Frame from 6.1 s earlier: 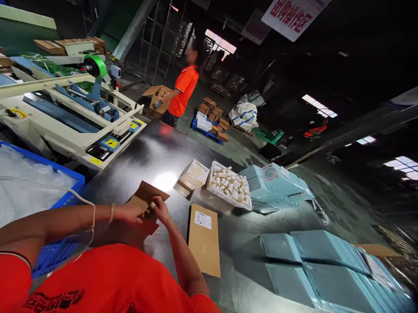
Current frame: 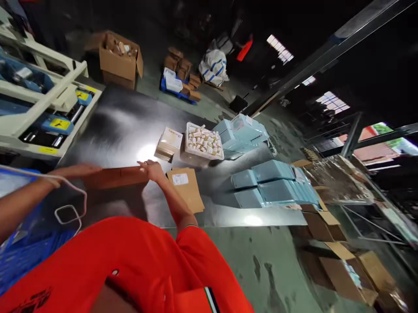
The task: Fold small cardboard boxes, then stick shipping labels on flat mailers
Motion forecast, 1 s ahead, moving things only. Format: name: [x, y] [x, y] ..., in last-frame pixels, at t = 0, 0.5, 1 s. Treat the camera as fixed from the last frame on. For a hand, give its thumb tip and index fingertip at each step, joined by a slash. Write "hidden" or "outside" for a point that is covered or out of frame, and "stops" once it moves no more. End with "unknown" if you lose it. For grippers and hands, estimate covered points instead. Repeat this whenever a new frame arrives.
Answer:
right hand: [142, 169]/[139, 164] [122, 204]/[117, 201] [108, 189]/[112, 189]

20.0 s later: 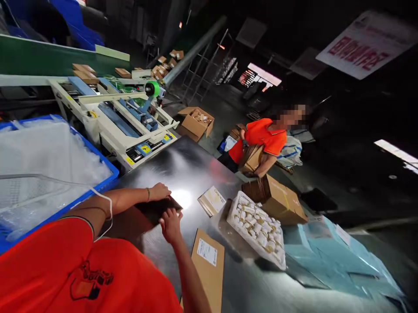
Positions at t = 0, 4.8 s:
small brown cardboard box: [159, 211] [161, 202]
left hand: [171, 200]/[167, 197] [162, 202]/[157, 191]
right hand: [159, 217]/[161, 220] [159, 205]/[175, 202]

